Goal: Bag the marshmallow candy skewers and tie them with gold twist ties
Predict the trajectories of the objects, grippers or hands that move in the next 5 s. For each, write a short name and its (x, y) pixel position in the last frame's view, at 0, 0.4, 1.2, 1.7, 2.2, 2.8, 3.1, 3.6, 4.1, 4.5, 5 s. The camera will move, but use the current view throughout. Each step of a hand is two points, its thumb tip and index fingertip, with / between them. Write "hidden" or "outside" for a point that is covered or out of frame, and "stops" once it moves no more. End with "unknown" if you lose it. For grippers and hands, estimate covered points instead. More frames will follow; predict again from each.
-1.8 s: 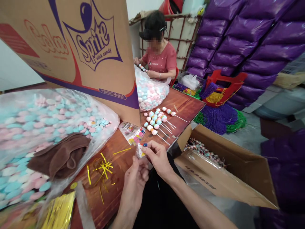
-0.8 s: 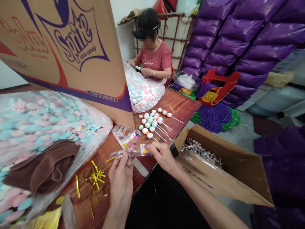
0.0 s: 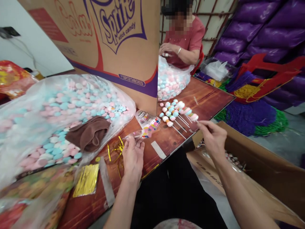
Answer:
clear printed candy bag: (138, 134) (134, 139) (131, 146) (133, 147) (133, 147) (135, 147) (137, 146) (137, 144) (136, 145) (133, 149) (133, 149)
pastel marshmallow skewer: (190, 115) (161, 143) (150, 156) (150, 155) (149, 156) (148, 159) (149, 159) (146, 159) (148, 159) (144, 162) (144, 161)
left hand: (133, 133)/(134, 135) (128, 137)/(130, 139) (128, 143)/(130, 145) (129, 144)/(131, 147) (134, 144)/(137, 145) (139, 146)/(140, 145) (143, 146)/(146, 147) (141, 146)/(146, 145) (147, 147)/(152, 148) (132, 141)/(137, 144) (132, 141)/(141, 147)
right hand: (200, 123)/(197, 122) (182, 148)/(179, 148) (171, 161)/(166, 162) (169, 160)/(166, 164) (168, 162)/(166, 166) (164, 165)/(164, 171) (165, 165)/(162, 168) (160, 168)/(159, 171) (164, 163)/(162, 168) (162, 167)/(162, 173) (159, 165)/(159, 171)

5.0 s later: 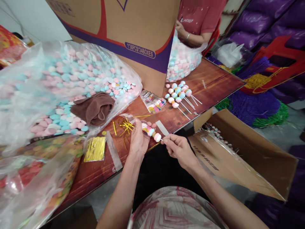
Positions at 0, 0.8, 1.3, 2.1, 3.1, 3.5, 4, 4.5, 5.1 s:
pastel marshmallow skewer: (151, 132) (151, 132) (150, 130) (150, 129) (147, 131) (146, 129) (147, 133) (145, 132) (143, 132)
left hand: (138, 116)/(146, 122) (139, 117)/(146, 122) (147, 119)/(152, 123) (140, 117)/(149, 120) (144, 116)/(147, 122) (150, 120)/(153, 123) (138, 116)/(144, 122) (142, 118)/(146, 123) (138, 119)/(142, 123)
right hand: (163, 139)/(163, 144) (165, 142)/(162, 146) (163, 139)/(161, 143) (162, 139)/(160, 142) (159, 143)/(156, 147) (159, 138)/(155, 140) (162, 140)/(159, 143) (157, 141)/(154, 143) (155, 144)/(148, 136)

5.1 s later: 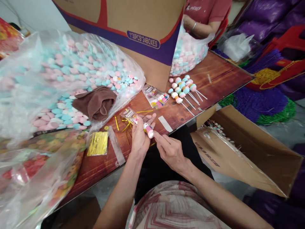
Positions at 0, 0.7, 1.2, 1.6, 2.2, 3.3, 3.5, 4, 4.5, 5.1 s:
clear printed candy bag: (138, 122) (142, 120) (141, 121) (144, 119) (144, 120) (143, 116) (141, 118) (139, 114) (144, 110) (148, 116)
pastel marshmallow skewer: (146, 127) (149, 125) (148, 126) (150, 122) (151, 124) (148, 122) (147, 123) (143, 118) (147, 116) (150, 119)
left hand: (141, 114)/(145, 118) (154, 118)/(153, 119) (150, 117)/(154, 120) (151, 122)/(150, 128) (152, 125)/(149, 129) (150, 114)/(152, 118) (148, 113)/(150, 118) (147, 114)/(153, 117) (147, 120)/(146, 124) (147, 125)/(149, 129)
right hand: (158, 139)/(151, 132) (160, 131)/(160, 135) (161, 130)/(163, 135) (162, 129)/(162, 135) (164, 128)/(165, 134) (157, 132)/(158, 139) (159, 134)/(158, 140) (159, 136)/(158, 143) (160, 139)/(160, 146) (159, 134)/(159, 142)

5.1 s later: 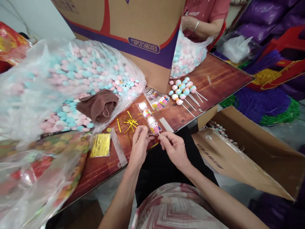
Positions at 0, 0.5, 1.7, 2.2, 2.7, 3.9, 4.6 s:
clear printed candy bag: (149, 118) (146, 123) (107, 132) (119, 122) (134, 120) (148, 115) (164, 141)
pastel marshmallow skewer: (151, 120) (147, 123) (107, 133) (119, 124) (134, 121) (148, 117) (164, 140)
gold twist tie: hidden hidden (128, 125) (130, 134) (135, 133) (151, 132) (167, 126)
left hand: (148, 127)/(150, 131) (155, 127)/(158, 130) (111, 143)/(109, 145) (120, 134)/(116, 136) (133, 131)/(132, 136) (151, 130)/(148, 131) (148, 120)/(162, 131)
right hand: (160, 136)/(160, 144) (155, 138)/(157, 147) (133, 126)/(132, 129) (130, 133)/(133, 136) (137, 134)/(141, 136) (155, 130)/(154, 133) (170, 124)/(168, 131)

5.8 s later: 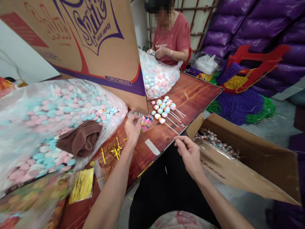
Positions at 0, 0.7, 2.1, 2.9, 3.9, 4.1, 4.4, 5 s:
clear printed candy bag: (142, 120) (138, 144) (131, 140) (128, 147) (126, 147) stops
pastel marshmallow skewer: (161, 111) (161, 111) (159, 120) (157, 148) (157, 146) (157, 146) (158, 147) (154, 151)
left hand: (142, 119)/(142, 121) (133, 144)/(139, 143) (125, 137)/(127, 139) (125, 141)/(125, 143) (125, 142)/(127, 144) (125, 141)/(126, 144) (125, 141)/(127, 144) (123, 142)/(124, 145)
right hand: (176, 139)/(174, 138) (143, 145)/(148, 150) (173, 128)/(171, 129) (177, 146)/(175, 149) (177, 149)/(174, 151) (176, 149)/(174, 151) (179, 150)/(175, 151) (174, 156)/(171, 157)

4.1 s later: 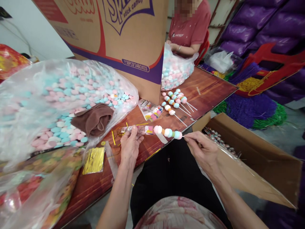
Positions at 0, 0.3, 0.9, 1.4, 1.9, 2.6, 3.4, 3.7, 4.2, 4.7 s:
clear printed candy bag: (138, 130) (139, 130) (137, 131) (140, 131) (139, 130) (142, 132) (145, 132) (144, 130) (140, 127) (144, 125)
pastel marshmallow skewer: (168, 132) (169, 134) (165, 137) (167, 137) (166, 135) (165, 138) (162, 136) (160, 136) (154, 135) (153, 136)
left hand: (137, 125)/(137, 128) (138, 125)/(137, 128) (135, 126)/(135, 129) (140, 126)/(139, 128) (138, 126)/(138, 129) (142, 127)/(142, 129) (144, 128)/(144, 129) (144, 127)/(146, 129) (149, 129)/(152, 130) (148, 130)/(154, 131)
right hand: (187, 138)/(184, 139) (189, 139)/(185, 139) (183, 143)/(181, 145) (184, 139)/(183, 143) (184, 142)/(181, 144) (182, 141)/(181, 145) (180, 140)/(178, 144) (177, 141)/(175, 145) (167, 144)/(166, 149) (162, 146)/(165, 153)

